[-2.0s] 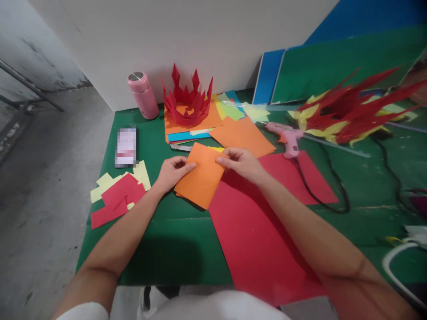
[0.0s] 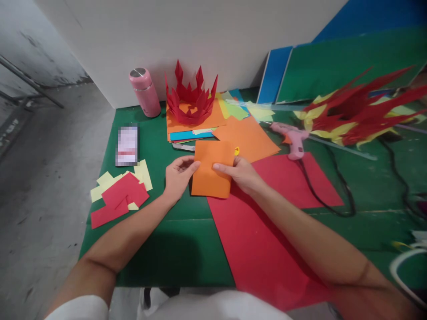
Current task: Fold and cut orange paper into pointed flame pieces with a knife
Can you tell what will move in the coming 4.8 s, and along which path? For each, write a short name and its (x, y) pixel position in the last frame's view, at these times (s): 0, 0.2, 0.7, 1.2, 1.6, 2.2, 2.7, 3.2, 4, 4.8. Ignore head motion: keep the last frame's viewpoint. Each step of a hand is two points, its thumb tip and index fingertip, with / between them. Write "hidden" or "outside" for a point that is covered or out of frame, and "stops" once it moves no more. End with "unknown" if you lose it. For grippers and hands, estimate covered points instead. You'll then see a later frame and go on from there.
stack of orange paper sheets: (212, 169) (212, 169) (210, 170) (197, 175) (195, 179) stops
left hand: (201, 161)/(195, 159) (201, 161)/(195, 159) (199, 161)/(189, 156) (185, 165)/(187, 162) (184, 169)/(187, 166) (184, 170)/(187, 168) (183, 170)/(186, 168) (183, 170)/(187, 172) (182, 170)/(187, 173) (193, 176)/(188, 173)
right hand: (212, 165)/(210, 158) (212, 164)/(210, 157) (212, 164)/(210, 159) (203, 179)/(197, 163) (198, 190)/(186, 181) (197, 192)/(186, 181) (196, 193)/(186, 180) (196, 195)/(185, 181) (202, 181)/(195, 175) (212, 209)/(211, 211)

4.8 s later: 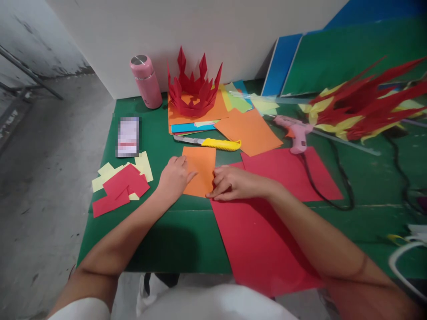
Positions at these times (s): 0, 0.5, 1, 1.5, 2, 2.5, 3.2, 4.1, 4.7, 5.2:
stack of orange paper sheets: (198, 172) (198, 173) (196, 172) (187, 171) stops
yellow utility knife: (209, 143) (209, 143) (211, 141) (240, 160) (250, 168) (240, 177) (223, 172) (235, 172) (228, 164) (224, 161)
left hand: (193, 169)/(189, 166) (196, 172)/(189, 163) (206, 181)/(208, 168) (189, 165)/(191, 157) (196, 169)/(196, 156) (199, 174)/(200, 159) (200, 175)/(196, 155) (201, 175)/(195, 155) (200, 176)/(193, 153) (200, 175)/(192, 152)
right hand: (211, 200)/(211, 203) (219, 154)/(214, 153) (226, 147)/(214, 135) (251, 163)/(236, 152) (263, 170)/(246, 161) (239, 179)/(229, 173) (222, 169)/(214, 167) (239, 174)/(228, 171) (232, 168)/(223, 165) (225, 164)/(216, 161)

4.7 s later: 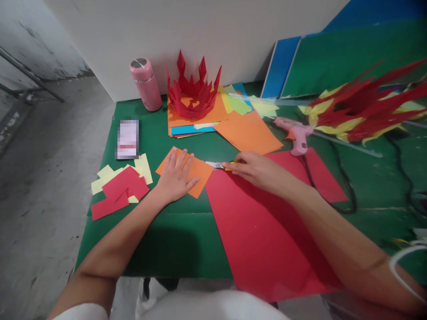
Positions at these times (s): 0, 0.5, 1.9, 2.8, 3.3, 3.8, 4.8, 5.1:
stack of orange paper sheets: (186, 172) (186, 173) (187, 173) (189, 173) (190, 175) (199, 162) (202, 175) (203, 173)
loose orange paper sheets: (249, 132) (249, 132) (249, 132) (229, 140) (226, 144) (231, 157) (224, 195) (224, 195)
yellow utility knife: (228, 166) (224, 163) (213, 147) (257, 130) (250, 134) (252, 140) (243, 152) (253, 133)
left hand: (200, 178)/(193, 155) (200, 178)/(191, 154) (201, 178)/(196, 156) (199, 173)/(180, 144) (191, 168)/(178, 143) (184, 158)/(181, 146) (195, 163)/(188, 154) (193, 161)/(188, 147)
right hand: (232, 170)/(223, 167) (225, 166)/(216, 163) (216, 149)/(208, 140) (242, 137)/(254, 132) (236, 146)/(247, 133) (234, 151)/(245, 141) (224, 150)/(234, 137) (241, 134)/(246, 128)

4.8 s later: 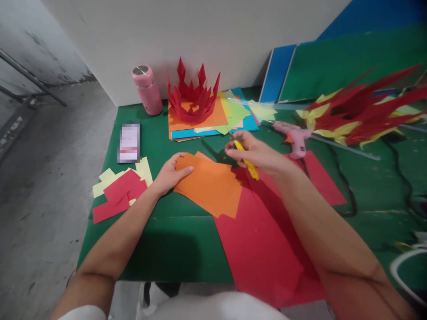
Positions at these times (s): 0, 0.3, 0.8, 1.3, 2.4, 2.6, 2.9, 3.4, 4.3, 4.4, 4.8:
stack of orange paper sheets: (202, 179) (203, 176) (204, 171) (204, 176) (211, 196) (211, 196) (206, 172) (216, 174) (210, 177) (209, 174) (205, 156)
yellow utility knife: (243, 156) (252, 137) (254, 140) stops
left hand: (196, 167)/(188, 158) (194, 164)/(188, 151) (187, 158)/(179, 147) (186, 161)/(180, 146) (203, 179)/(200, 153) (202, 178)/(197, 159) (191, 162)/(186, 160) (199, 171)/(200, 160) (210, 180)/(212, 170) (208, 175)/(209, 166) (189, 163)/(183, 152)
right hand: (224, 153)/(233, 141) (241, 137)/(245, 132) (232, 156)/(224, 149) (212, 176)/(206, 175) (207, 179)/(200, 158) (204, 180)/(200, 156) (213, 166)/(212, 140) (224, 157)/(220, 140) (212, 158)/(209, 132) (212, 159)/(208, 131) (215, 155)/(211, 140)

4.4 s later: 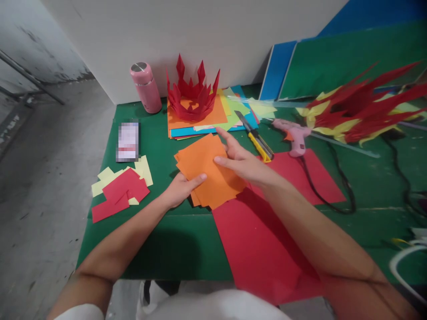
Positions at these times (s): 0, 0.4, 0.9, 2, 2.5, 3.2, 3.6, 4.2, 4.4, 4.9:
stack of orange paper sheets: (209, 172) (206, 153) (204, 150) (216, 178) (219, 184) (221, 203) stops
single orange paper sheet: hidden hidden hidden hidden hidden (219, 184) (213, 170) (204, 173) (203, 172) (210, 172)
left hand: (208, 173)/(209, 164) (188, 161)/(183, 150) (190, 161)/(194, 154) (206, 169)/(195, 157) (193, 169)/(193, 165) (188, 162)/(187, 167) (203, 158)/(193, 159) (195, 154)/(191, 155) (201, 159)/(191, 154) (209, 165)/(195, 154)
right hand: (211, 157)/(207, 129) (214, 152)/(210, 138) (208, 157)/(203, 137) (216, 155)/(226, 154) (216, 159)/(221, 162) (218, 160)/(220, 155) (223, 149)/(228, 149) (206, 170)/(206, 174) (205, 176)/(203, 171) (210, 176)/(210, 173)

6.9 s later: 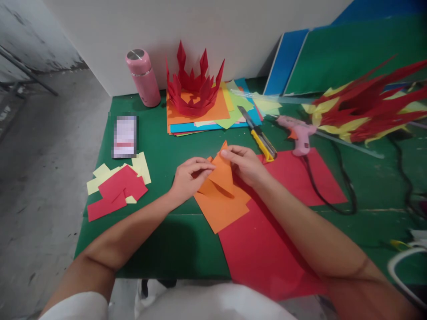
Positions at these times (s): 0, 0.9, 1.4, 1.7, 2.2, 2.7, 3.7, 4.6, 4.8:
single orange paper sheet: (221, 172) (221, 173) (221, 173) (220, 174) (220, 176) (220, 177) (217, 182) stops
left hand: (210, 169)/(215, 169) (209, 169)/(217, 166) (208, 169)/(218, 165) (206, 171)/(220, 164) (203, 174)/(220, 163) (204, 175)/(220, 163) stops

